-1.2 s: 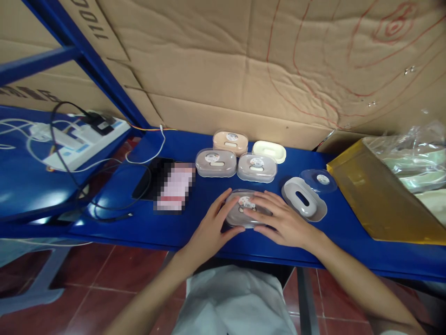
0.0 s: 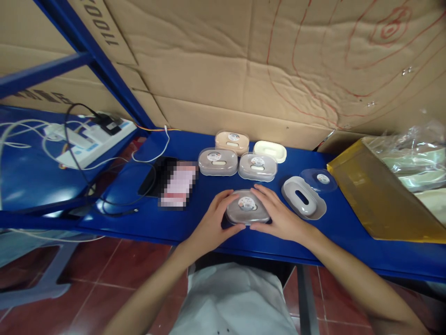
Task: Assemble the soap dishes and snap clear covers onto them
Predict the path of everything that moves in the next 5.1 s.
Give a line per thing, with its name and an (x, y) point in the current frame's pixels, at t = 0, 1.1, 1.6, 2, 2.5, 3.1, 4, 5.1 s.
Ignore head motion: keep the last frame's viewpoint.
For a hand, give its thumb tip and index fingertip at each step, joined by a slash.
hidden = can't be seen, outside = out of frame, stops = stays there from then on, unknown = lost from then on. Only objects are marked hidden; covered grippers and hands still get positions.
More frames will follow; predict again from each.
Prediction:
gray slotted soap tray: (248, 209) (233, 188) stops
clear cover with sticker: (248, 205) (232, 183) stops
gray slotted soap tray: (304, 197) (294, 189) (288, 190) (277, 196) (278, 195) (271, 209) (261, 229) (254, 222)
clear cover with sticker: (319, 180) (319, 180) (319, 180) (315, 180) (304, 180) (297, 180) hidden (307, 177)
cream soap dish base: (270, 151) (270, 151) (270, 151) (270, 151) (270, 151) (270, 151) (269, 149) (255, 241)
left hand: (242, 225)/(239, 196) (225, 198)/(223, 178) (225, 199)/(227, 186) (225, 200)/(228, 186) (266, 225)/(276, 212) (259, 208)/(258, 195) (250, 251)/(257, 213) (248, 242)/(249, 212)
right hand: (250, 228)/(249, 190) (281, 194)/(278, 182) (275, 203)/(266, 189) (320, 175)/(309, 170) (306, 183)/(302, 173) (299, 183)/(296, 173) (279, 166)/(275, 155) (284, 240)/(287, 216)

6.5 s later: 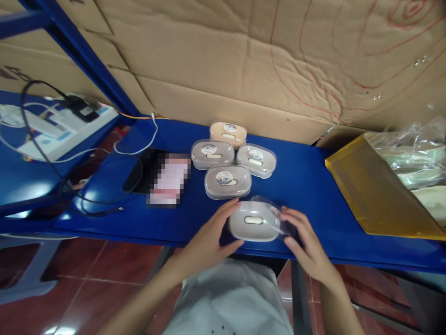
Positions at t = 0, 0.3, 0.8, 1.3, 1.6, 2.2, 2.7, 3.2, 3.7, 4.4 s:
gray slotted soap tray: (228, 183) (228, 183) (228, 183) (228, 183) (228, 183) (228, 183) (228, 183) (228, 183) (228, 183) (241, 201)
clear cover with sticker: (227, 180) (227, 180) (227, 180) (227, 180) (227, 180) (227, 180) (232, 178) (240, 182) (262, 140) (251, 156)
gray slotted soap tray: (254, 221) (254, 225) (253, 226) (254, 226) (253, 226) (295, 194) (321, 178) stops
clear cover with sticker: (270, 214) (256, 222) (254, 222) (256, 223) (255, 223) (296, 191) (321, 175) stops
gray slotted soap tray: (256, 162) (256, 162) (256, 162) (256, 162) (256, 162) (256, 162) (256, 162) (256, 162) (264, 167) (273, 171)
clear cover with sticker: (256, 156) (256, 156) (256, 156) (256, 156) (256, 156) (256, 156) (255, 156) (275, 154) (297, 148) (297, 148)
left hand: (239, 239)/(241, 203) (241, 242)/(243, 205) (242, 244)/(244, 206) (243, 245)/(244, 204) (244, 245)/(244, 204) (237, 235)/(244, 212) (229, 202)/(235, 175) (246, 190)/(250, 181) (264, 145)/(266, 138) (248, 203)/(254, 187)
right hand: (286, 235)/(282, 215) (270, 246)/(262, 230) (263, 246)/(255, 227) (265, 245)/(254, 226) (264, 244)/(254, 226) (303, 209)/(302, 191) (259, 176)/(258, 156) (279, 161)/(276, 150) (264, 180)/(259, 171) (278, 185)/(276, 176)

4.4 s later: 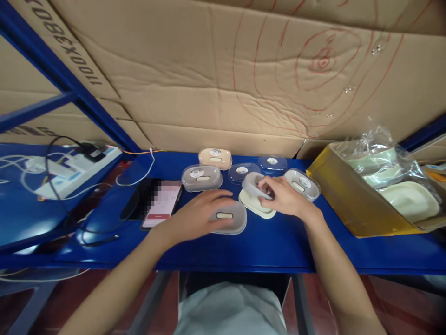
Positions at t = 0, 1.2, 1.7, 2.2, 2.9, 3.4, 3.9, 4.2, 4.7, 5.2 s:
gray slotted soap tray: (227, 217) (229, 205) (245, 156) (249, 160) stops
gray slotted soap tray: (302, 186) (302, 186) (302, 186) (302, 186) (291, 183) (288, 182) (289, 162) (286, 165) (290, 166) (290, 166)
gray slotted soap tray: (256, 186) (264, 173) (269, 174) (262, 174) stops
gray slotted soap tray: (202, 179) (202, 179) (202, 179) (202, 179) (202, 179) (202, 179) (202, 179) (202, 179) (202, 179) (200, 193)
clear cover with sticker: (200, 174) (200, 174) (200, 174) (200, 174) (206, 175) (204, 175) (205, 176) (206, 172) (210, 174) (205, 174)
left hand: (232, 218)/(238, 203) (224, 215)/(229, 213) (245, 162)/(247, 166) (245, 175)/(252, 167) (206, 176)/(209, 167) (206, 177)/(210, 170) (206, 187)/(209, 172) (208, 180)/(207, 166) (205, 175)/(208, 169) (206, 176)/(209, 169)
right hand: (261, 198)/(259, 190) (254, 187)/(246, 184) (274, 182)/(271, 173) (292, 186)/(295, 171) (283, 196)/(284, 183) (290, 191)/(285, 180) (287, 176)/(280, 165) (281, 177)/(276, 167) (226, 195)/(214, 191) (214, 191)/(213, 191)

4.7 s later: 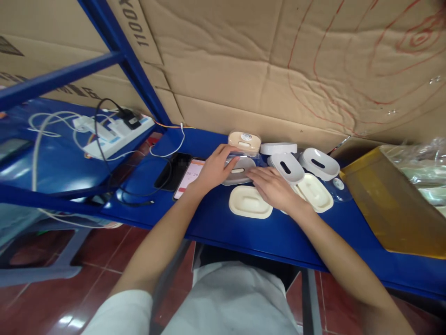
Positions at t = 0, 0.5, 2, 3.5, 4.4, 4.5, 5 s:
gray slotted soap tray: (238, 172) (235, 175) (365, 194) stops
clear cover with sticker: (244, 158) (242, 158) (257, 172) stops
peach slotted soap tray: (244, 143) (244, 143) (244, 143) (250, 147) (248, 143) (241, 135) (223, 138)
clear cover with sticker: (246, 138) (246, 138) (246, 139) (217, 143) (217, 143) (217, 143) hidden
left hand: (237, 158)/(239, 152) (237, 159)/(241, 153) (243, 145)/(241, 135) (243, 155)/(247, 151) (246, 147)/(247, 142) (241, 143)/(241, 139) (227, 149)/(225, 144)
right hand: (255, 182)/(243, 176) (243, 176)/(241, 176) (301, 161)/(299, 160) (276, 173)/(276, 173) (273, 174)/(271, 169) stops

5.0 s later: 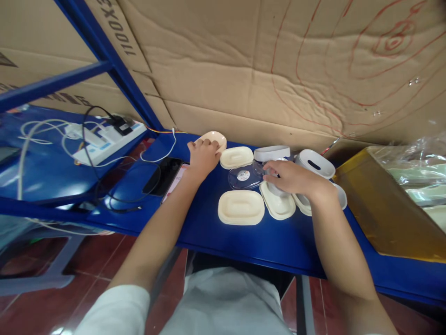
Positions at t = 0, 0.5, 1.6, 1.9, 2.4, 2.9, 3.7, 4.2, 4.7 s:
cream soap dish base: hidden hidden (239, 225) (241, 218) (235, 210) (236, 209) (228, 199) (217, 192) (213, 197)
cream soap dish base: (278, 202) (278, 202) (278, 202) (278, 202) (278, 202) (271, 196) (257, 207) (247, 211) (249, 211)
cream soap dish base: (241, 207) (241, 207) (238, 207) (292, 174) (313, 164) (309, 168) stops
left hand: (218, 153)/(217, 148) (220, 155)/(217, 148) (232, 217)/(240, 206) (236, 233)/(240, 206) (227, 225)/(234, 214) (229, 224)/(235, 212) (220, 214)/(227, 208) (215, 206)/(218, 201) (220, 208)/(217, 200)
right hand: (264, 176)/(262, 171) (263, 177)/(261, 172) (249, 222)/(243, 208) (307, 192)/(301, 181) (307, 178)/(310, 166) (264, 203)/(273, 202) (262, 223)/(259, 223) (260, 207)/(258, 198) (276, 193)/(279, 184)

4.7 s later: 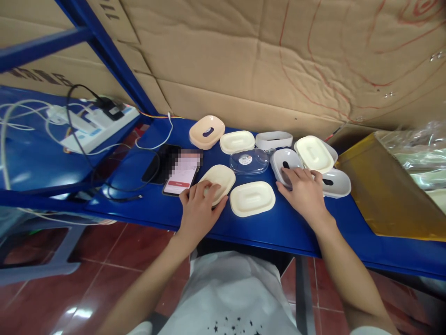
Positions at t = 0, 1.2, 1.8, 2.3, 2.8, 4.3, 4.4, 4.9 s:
cream soap dish base: (216, 184) (211, 178) (211, 178) (211, 178) (211, 178) (211, 178) (211, 178) (226, 175)
gray slotted soap tray: (286, 167) (247, 193) (248, 193) (246, 202) (241, 196) (242, 196) (242, 196) (266, 183)
cream soap dish base: (252, 198) (248, 210) hidden hidden hidden hidden hidden hidden
clear cover with sticker: (249, 161) (249, 161) (249, 161) (247, 162) (252, 181) (245, 191) (245, 191) (266, 178)
left hand: (223, 195)/(220, 188) (233, 208)/(236, 191) (234, 208)/(237, 193) (237, 216)/(237, 201) (237, 215)/(236, 190) (232, 207)/(234, 187) (232, 207)/(233, 186) (230, 195)/(247, 181)
right hand: (279, 180)/(282, 171) (264, 208)/(252, 207) (256, 210)/(255, 210) (264, 175)/(254, 162) (269, 188)/(262, 176) (255, 211)/(247, 205) (254, 211)/(249, 202) (267, 193)/(267, 184)

